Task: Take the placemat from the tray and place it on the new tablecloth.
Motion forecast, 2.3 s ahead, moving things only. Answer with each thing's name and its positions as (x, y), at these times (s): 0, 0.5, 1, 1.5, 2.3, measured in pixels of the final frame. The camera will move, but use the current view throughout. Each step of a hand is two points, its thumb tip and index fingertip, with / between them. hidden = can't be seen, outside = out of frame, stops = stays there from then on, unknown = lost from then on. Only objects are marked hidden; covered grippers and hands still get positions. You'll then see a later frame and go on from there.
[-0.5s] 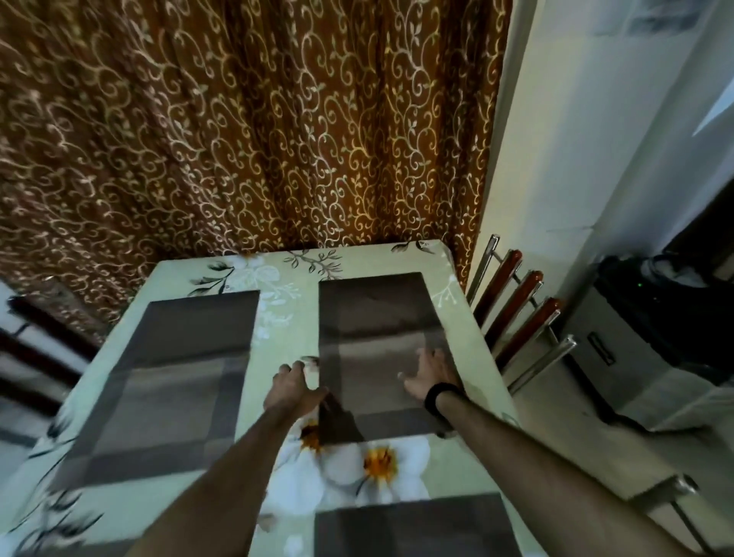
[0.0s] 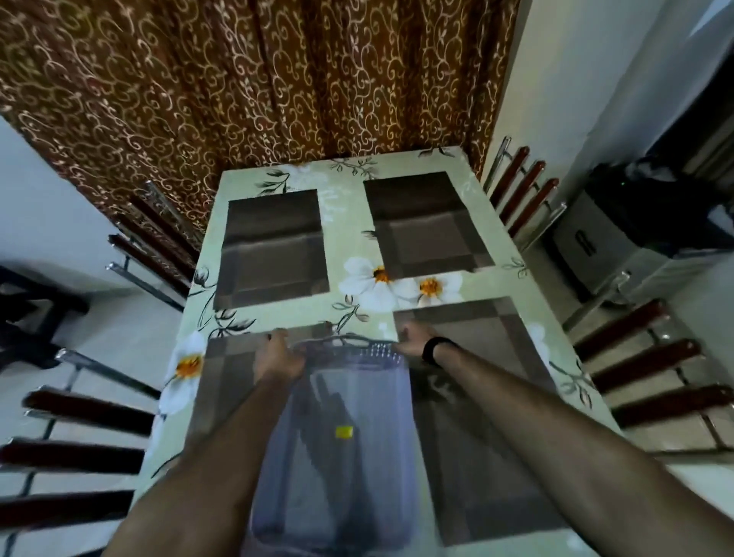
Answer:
lavender plastic basket tray: (342, 442) (351, 456) outside outside outside
left hand: (303, 353)/(287, 343) (280, 464)/(274, 459) (557, 548)/(543, 553) outside outside
right hand: (389, 345)/(398, 347) (409, 449)/(420, 432) outside outside outside

